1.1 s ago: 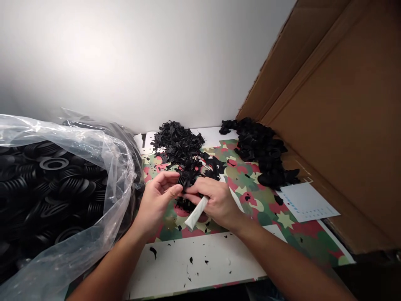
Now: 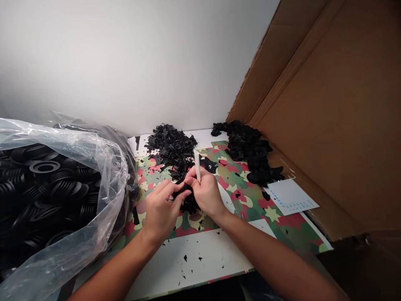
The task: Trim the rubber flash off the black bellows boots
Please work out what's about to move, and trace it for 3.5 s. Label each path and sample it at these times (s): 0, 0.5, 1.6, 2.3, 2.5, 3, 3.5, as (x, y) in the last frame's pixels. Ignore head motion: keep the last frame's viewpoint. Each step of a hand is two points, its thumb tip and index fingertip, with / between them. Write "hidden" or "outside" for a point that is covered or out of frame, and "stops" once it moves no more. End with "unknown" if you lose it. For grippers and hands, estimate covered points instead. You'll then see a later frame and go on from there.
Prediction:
long white stick tool: (197, 166) (202, 159) (210, 170) (211, 169) (218, 171) (216, 178) (204, 176)
left hand: (186, 188)/(185, 193) (188, 194)/(196, 194) (184, 192)/(176, 182) (184, 192)/(177, 181) (179, 186)/(177, 177) (175, 182)/(178, 176) (184, 192)/(185, 185)
right hand: (188, 177)/(189, 183) (190, 173)/(190, 179) (181, 185)/(186, 192) (183, 185)/(188, 193) (194, 176)/(185, 187) (187, 177)/(186, 177) (187, 179)/(191, 187)

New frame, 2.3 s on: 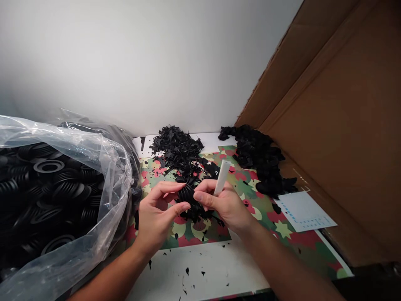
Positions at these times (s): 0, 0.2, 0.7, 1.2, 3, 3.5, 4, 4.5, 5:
long white stick tool: (222, 178) (229, 181) (226, 189) (212, 185) (204, 189) (249, 178) (221, 215) (212, 220) (235, 196)
left hand: (191, 201)/(183, 188) (186, 194)/(184, 184) (182, 190)/(184, 183) (191, 201)/(192, 193) (139, 200)/(150, 185) (192, 196)/(186, 186) (194, 203)/(182, 198) (188, 201)/(181, 196) (187, 197)/(181, 185)
right hand: (191, 194)/(194, 202) (203, 186)/(191, 195) (195, 185)/(194, 185) (194, 186)/(198, 195) (211, 211)/(215, 200) (228, 168)/(203, 181) (190, 204)/(189, 204) (197, 189)/(186, 187) (203, 182)/(206, 190)

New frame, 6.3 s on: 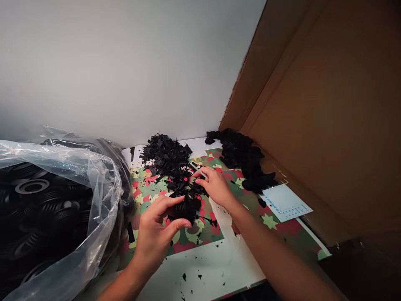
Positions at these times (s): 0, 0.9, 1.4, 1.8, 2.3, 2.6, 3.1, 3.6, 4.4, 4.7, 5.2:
long white stick tool: (197, 170) (208, 179) (221, 216) (218, 221) (219, 184) (225, 180) (213, 209) (207, 185) (207, 203) (190, 217) (192, 199)
black rubber bellows boot: (180, 210) (172, 201) (169, 197) (171, 203) (179, 205) (171, 199) (174, 198) (175, 200) (171, 203) (170, 208) (177, 205)
left hand: (194, 218)/(186, 201) (177, 207)/(168, 197) (174, 203)/(164, 194) (175, 205)/(165, 198) (182, 212)/(172, 206) (176, 206)/(166, 192) (176, 206)/(169, 193) (169, 195)/(172, 197) (181, 207)/(174, 197) (180, 210)/(177, 205) (184, 201)/(181, 199)
right hand: (193, 175)/(199, 179) (190, 181)/(182, 199) (182, 205)/(183, 206) (179, 207)/(180, 212) (196, 176)/(197, 183) (197, 175)/(204, 184) (184, 192)/(177, 189) (178, 190)/(182, 195) (183, 195)/(170, 195) (173, 203)/(172, 206) (183, 195)/(184, 202)

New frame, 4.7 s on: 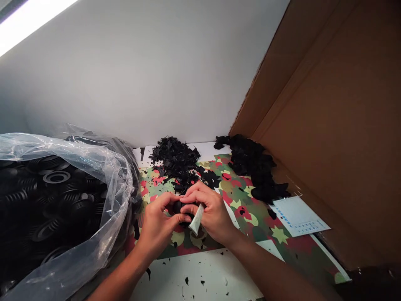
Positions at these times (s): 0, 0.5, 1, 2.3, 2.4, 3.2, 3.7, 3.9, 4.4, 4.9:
long white stick tool: (197, 219) (200, 201) (205, 182) (250, 206) (246, 213) (226, 232) (224, 226) (233, 210) (234, 218) (233, 228)
black rubber bellows boot: (177, 208) (184, 205) (188, 206) (188, 203) (188, 204) (181, 209) (185, 202) (183, 201) (177, 195) (179, 198)
left hand: (186, 211)/(184, 206) (191, 203)/(188, 200) (197, 211)/(190, 199) (188, 204)/(183, 200) (187, 204)/(184, 200) (185, 205)/(184, 203) (187, 205)/(182, 199) (186, 204)/(180, 197) (172, 191)/(178, 193) (176, 195)/(177, 191)
right hand: (180, 203)/(180, 206) (190, 196)/(191, 203) (200, 179)/(204, 180) (226, 188)/(198, 203) (207, 199)/(195, 203) (191, 212)/(190, 217) (197, 194)/(194, 201) (203, 187)/(205, 195) (199, 194)/(201, 203) (194, 205)/(196, 214)

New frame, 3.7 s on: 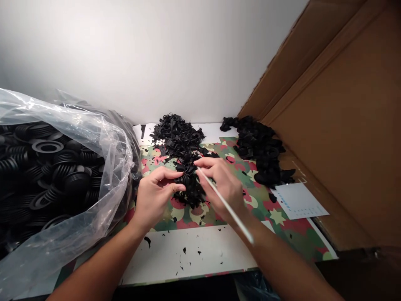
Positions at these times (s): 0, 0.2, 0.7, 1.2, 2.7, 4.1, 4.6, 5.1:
long white stick tool: hidden hidden hidden hidden hidden (227, 189) (204, 207) (223, 199)
black rubber bellows boot: (186, 180) (184, 179) (178, 173) (180, 176) (181, 180) (179, 181) (187, 189) (183, 183)
left hand: (188, 183)/(183, 177) (187, 182)/(181, 175) (173, 167)/(179, 171) (177, 172)/(178, 169) (180, 172)/(182, 175) (178, 172)/(177, 177) (186, 180)/(187, 181) (179, 174)/(180, 176)
right hand: (200, 173)/(196, 180) (206, 166)/(208, 174) (202, 172)/(203, 181) (196, 183)/(198, 192) (206, 171)/(207, 178) (195, 174)/(195, 179) (191, 179)/(191, 188) (192, 176)/(195, 180)

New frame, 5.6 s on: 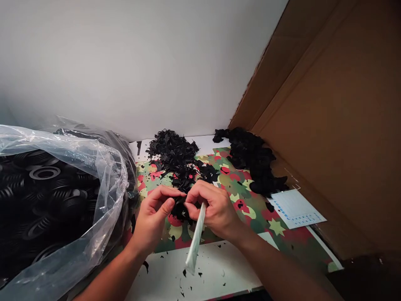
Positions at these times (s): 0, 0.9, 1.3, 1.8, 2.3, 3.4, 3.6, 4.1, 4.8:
long white stick tool: (196, 237) (202, 216) (217, 208) (218, 163) (234, 188) stops
black rubber bellows boot: (181, 207) (179, 195) (181, 192) (174, 187) (181, 195) (175, 195) (176, 195) (176, 197) (176, 199)
small metal blade: hidden hidden hidden hidden (197, 166) (184, 188) (183, 189) stops
left hand: (176, 197)/(178, 197) (181, 197)/(178, 195) (179, 186)/(179, 174) (179, 188)/(173, 175) (182, 194)/(185, 186) (180, 200)/(175, 187) (183, 203)/(176, 189) (183, 204)/(177, 191) (179, 206)/(180, 192)
right hand: (188, 201)/(192, 209) (181, 197)/(193, 208) (186, 190)/(194, 202) (224, 173)/(226, 182) (193, 169)/(193, 164) (191, 189)/(179, 179) (191, 190)/(178, 182) (190, 191)/(176, 183) (190, 192)/(175, 185)

